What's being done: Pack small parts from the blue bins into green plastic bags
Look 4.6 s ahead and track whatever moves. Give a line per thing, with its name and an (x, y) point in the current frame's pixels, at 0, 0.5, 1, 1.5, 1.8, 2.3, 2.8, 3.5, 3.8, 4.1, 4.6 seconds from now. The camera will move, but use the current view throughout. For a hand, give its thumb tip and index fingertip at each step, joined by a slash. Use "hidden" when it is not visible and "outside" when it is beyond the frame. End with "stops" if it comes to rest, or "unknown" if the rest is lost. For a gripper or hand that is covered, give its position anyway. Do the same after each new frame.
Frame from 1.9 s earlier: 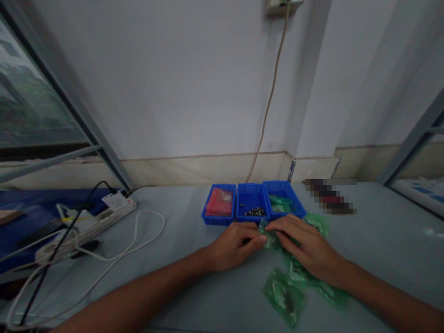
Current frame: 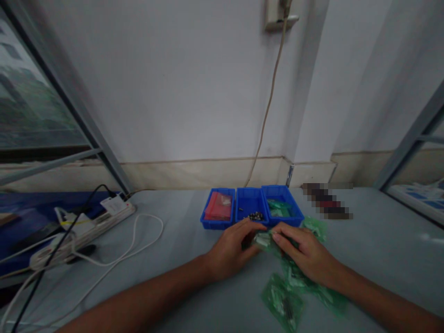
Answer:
small green plastic bag: (266, 241) (264, 232) (267, 230) (268, 231) (269, 234) (273, 234) (272, 235) (268, 236) (266, 235) (266, 233) (266, 231)
left hand: (262, 246)/(267, 233) (262, 238)/(255, 251) (253, 240)/(263, 221) (257, 241)/(262, 224) (259, 239)/(263, 231) (256, 237)/(264, 233) (256, 237)/(264, 232) (256, 243)/(265, 229) (258, 245)/(267, 232) (261, 241)/(263, 241) (253, 244)/(264, 217)
right hand: (271, 235)/(275, 248) (274, 233)/(273, 234) (276, 228)/(271, 226) (275, 228)/(270, 227) (276, 228)/(272, 222) (278, 220)/(279, 221) (281, 227)/(274, 225) (272, 235)/(268, 230) (272, 231)/(276, 236) (271, 230)/(276, 240) (269, 232)/(279, 246)

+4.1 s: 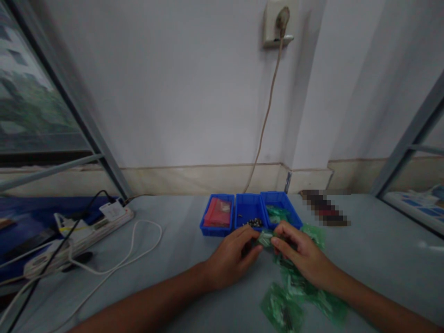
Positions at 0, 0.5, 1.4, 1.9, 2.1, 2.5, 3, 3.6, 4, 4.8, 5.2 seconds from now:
small green plastic bag: (266, 240) (265, 238) (265, 248) (265, 250) (266, 249) (266, 249) (266, 249) (266, 251) (265, 245) stops
left hand: (261, 249)/(262, 248) (252, 251)/(263, 223) (257, 254)/(269, 233) (257, 258)/(264, 248) (258, 257)/(265, 249) (260, 258)/(266, 251) (261, 256)/(265, 253) (262, 260)/(263, 258) (262, 255)/(256, 258) (261, 249)/(251, 258) (259, 248)/(257, 256)
right hand: (270, 237)/(275, 247) (268, 239)/(278, 254) (268, 242)/(272, 254) (269, 241)/(263, 234) (272, 238)/(266, 239) (272, 238)/(267, 246) (271, 240)/(267, 245) (270, 242)/(269, 250) (272, 240)/(268, 244) (271, 248)/(266, 243) (271, 243)/(271, 247)

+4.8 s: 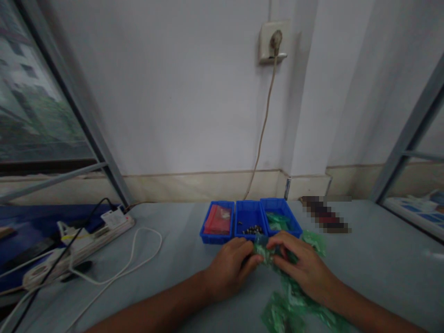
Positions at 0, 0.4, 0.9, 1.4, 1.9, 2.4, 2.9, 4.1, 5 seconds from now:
left hand: (262, 257)/(252, 267) (260, 256)/(258, 265) (253, 253)/(266, 243) (262, 260)/(265, 254) (259, 257)/(262, 257) (260, 260)/(263, 255) (262, 264)/(264, 259) (261, 263)/(261, 267) (260, 260)/(264, 255)
right hand: (273, 256)/(267, 252) (272, 251)/(273, 255) (272, 246)/(271, 239) (274, 249)/(271, 251) (274, 247)/(272, 252) (274, 247)/(270, 251) (274, 248)/(269, 251) (273, 247)/(271, 242) (275, 242)/(273, 244)

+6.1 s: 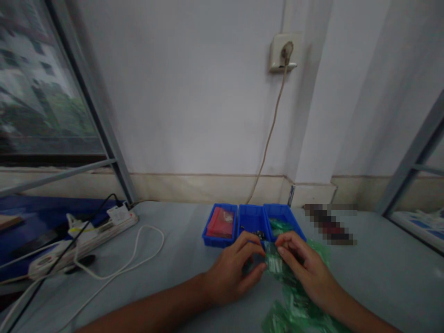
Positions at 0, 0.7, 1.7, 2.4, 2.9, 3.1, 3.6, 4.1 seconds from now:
small green plastic bag: (274, 259) (275, 254) (272, 250) (271, 256) (271, 257) (271, 258) (268, 267) (269, 267)
left hand: (264, 269)/(268, 260) (262, 270)/(269, 267) (261, 268)/(270, 257) (262, 267)/(268, 248) (262, 268)/(269, 250) (262, 268)/(269, 252) (265, 274)/(270, 263) (267, 284)/(273, 259)
right hand: (278, 248)/(277, 250) (281, 242)/(279, 245) (277, 249)/(277, 257) (276, 251)/(283, 271) (276, 251)/(283, 271) (274, 251)/(284, 271) (269, 263)/(280, 279) (270, 259)/(281, 276)

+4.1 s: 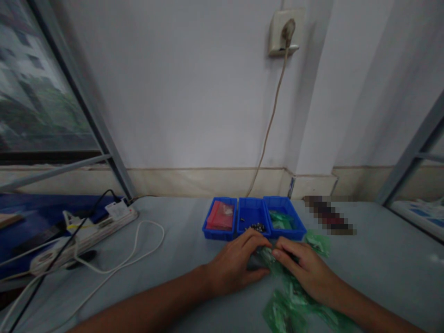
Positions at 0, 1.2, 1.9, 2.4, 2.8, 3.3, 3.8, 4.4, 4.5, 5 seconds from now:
small green plastic bag: (268, 258) (265, 248) (266, 250) (266, 250) (265, 250) (265, 259) (265, 259) (265, 259) (265, 260) (263, 264)
left hand: (267, 274)/(272, 250) (263, 252)/(266, 253) (264, 257)/(265, 258) (264, 258)/(266, 258) (264, 259)/(266, 259) (268, 273)/(263, 266) (269, 274)/(262, 268) (269, 273)/(262, 267) (269, 275)/(263, 268) (269, 278)/(266, 268)

